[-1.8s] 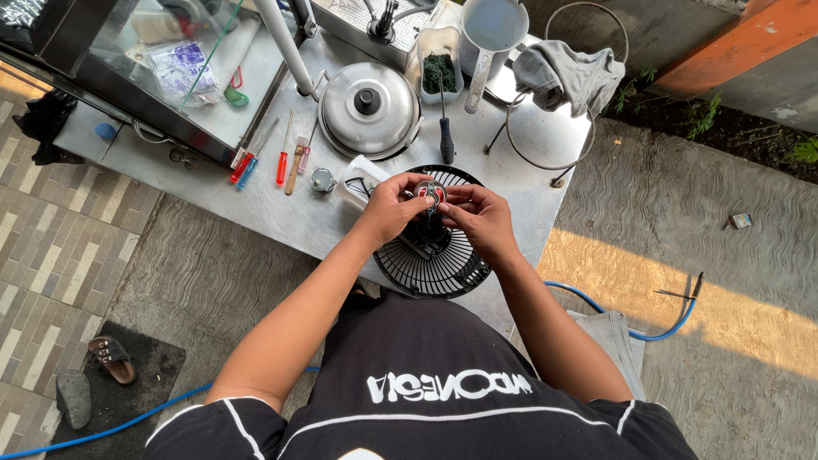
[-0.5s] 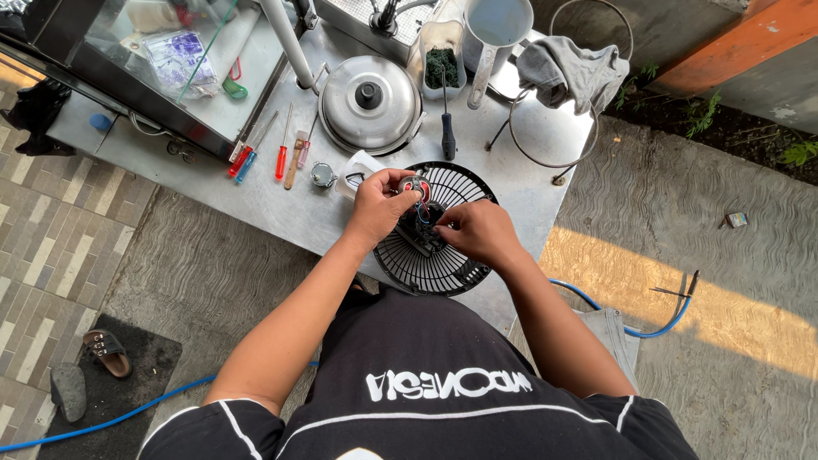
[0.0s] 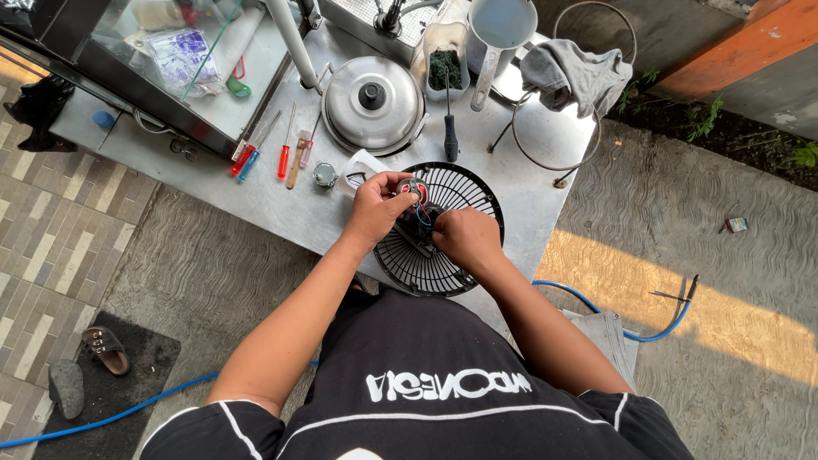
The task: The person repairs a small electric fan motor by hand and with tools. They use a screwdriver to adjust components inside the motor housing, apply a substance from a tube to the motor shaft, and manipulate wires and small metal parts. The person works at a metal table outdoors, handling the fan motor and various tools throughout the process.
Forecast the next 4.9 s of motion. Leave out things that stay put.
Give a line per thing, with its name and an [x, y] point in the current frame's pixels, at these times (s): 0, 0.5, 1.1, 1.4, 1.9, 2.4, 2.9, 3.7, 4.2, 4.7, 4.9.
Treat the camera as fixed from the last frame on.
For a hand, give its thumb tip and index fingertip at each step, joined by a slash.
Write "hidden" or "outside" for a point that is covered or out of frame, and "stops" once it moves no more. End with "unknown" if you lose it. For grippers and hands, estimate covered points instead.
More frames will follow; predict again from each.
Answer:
small metal screw: hidden hidden hidden hidden [473, 197] [483, 196] [491, 198] [517, 212] [505, 228] stops
right hand: [438, 235]/[440, 234] [443, 225]/[441, 224] [431, 227]/[437, 227] [432, 222]/[436, 221] [484, 190]/[475, 194] [490, 195]/[487, 200] [489, 202]/[497, 202] [517, 211]/[516, 216] [524, 219]/[518, 221] [433, 220]/[430, 184] [431, 221]/[424, 189]

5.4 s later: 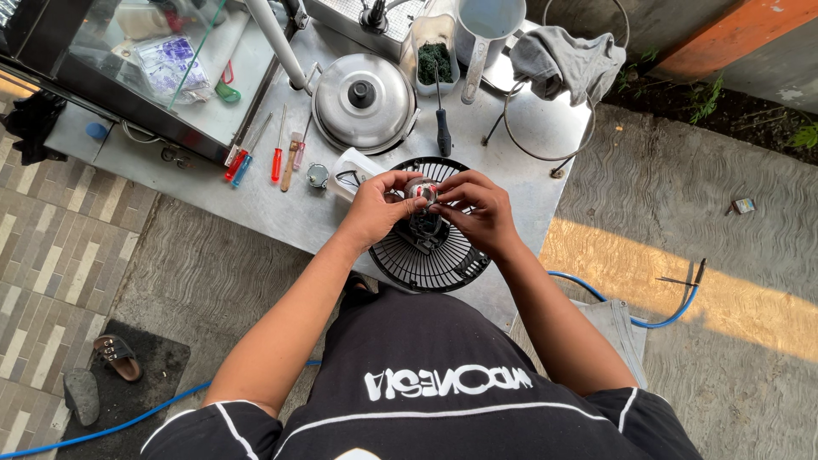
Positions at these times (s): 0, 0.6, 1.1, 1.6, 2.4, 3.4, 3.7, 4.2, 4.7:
small fan motor with red windings: [422, 193] [419, 190] [418, 190] [417, 192] [407, 186] [413, 189] [423, 200] [426, 205] [428, 210]
small metal bearing bracket: [428, 193] [451, 200] [460, 198] [477, 197] [525, 225] [507, 236] stops
left hand: [425, 202]/[424, 178] [422, 200]/[421, 174] [422, 201]/[420, 176] [416, 193]/[419, 176] [404, 187]/[404, 169] [412, 193]/[409, 174] [421, 201]/[420, 183] [423, 204]/[422, 187] [425, 208]/[421, 191]
right hand: [434, 209]/[438, 198] [460, 203]/[463, 193] [469, 202]/[478, 185] [489, 199]/[499, 185] [536, 217]/[542, 206] [515, 229]/[519, 222] [512, 223]/[515, 220] [508, 226]/[518, 228] [515, 233]/[516, 233]

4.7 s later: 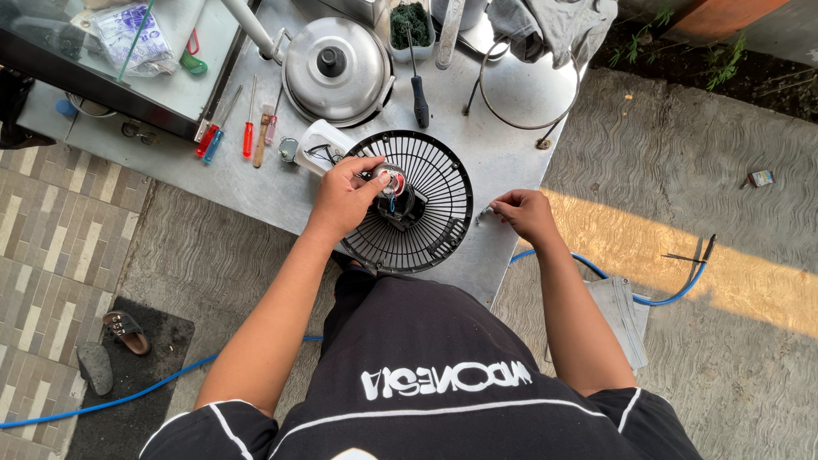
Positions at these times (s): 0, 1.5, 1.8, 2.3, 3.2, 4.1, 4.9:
small fan motor with red windings: [390, 180] [396, 188] [399, 177] [429, 138] [434, 127] stops
black fan grille with motor housing: [405, 202] [404, 199] [405, 197] [412, 188] [420, 174] stops
small metal bearing bracket: [484, 213] [499, 177] [494, 155] [450, 176] [309, 184] [230, 125] outside
small metal screw: hidden hidden hidden hidden [325, 185] [173, 164] hidden
left hand: [387, 178]/[384, 161] [379, 175]/[380, 174] [381, 179]/[381, 175] [384, 189]/[385, 180] [310, 194]/[317, 177] [134, 163]/[144, 153] outside
right hand: [493, 204]/[495, 205] [495, 183]/[499, 181] [496, 166]/[501, 164] [454, 177]/[459, 176] [322, 193]/[320, 191] [252, 152]/[246, 122] outside

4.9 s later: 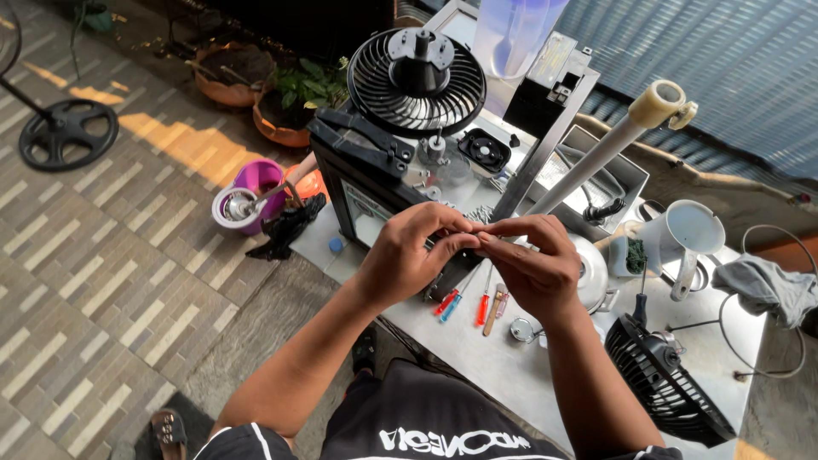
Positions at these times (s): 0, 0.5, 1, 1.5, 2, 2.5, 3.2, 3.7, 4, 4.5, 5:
black fan grille with motor housing: [662, 381] [662, 381] [662, 381] [662, 381] [662, 381] [662, 381] [645, 352] [632, 363] [638, 369] [653, 376] [670, 388]
small metal bearing bracket: [478, 234] [463, 172] [463, 167] [463, 163] [462, 150] stops
left hand: [473, 244]/[463, 227] [424, 166]/[423, 155] [427, 179]/[431, 173] [430, 184]/[438, 175] [444, 207]/[451, 198] [542, 313]/[561, 316] [638, 326]/[624, 296] [608, 352]/[614, 321] [614, 361]/[625, 326] [605, 362]/[618, 328] [651, 358]/[648, 336]
right hand: [480, 249]/[482, 231] [480, 183]/[485, 172] [473, 184]/[482, 176] [480, 189]/[475, 176] [497, 192]/[497, 178] [600, 298]/[608, 298] [657, 388]/[683, 364] [652, 335]/[669, 330] [654, 328]/[667, 327] [649, 353]/[710, 335] [648, 360]/[721, 338]

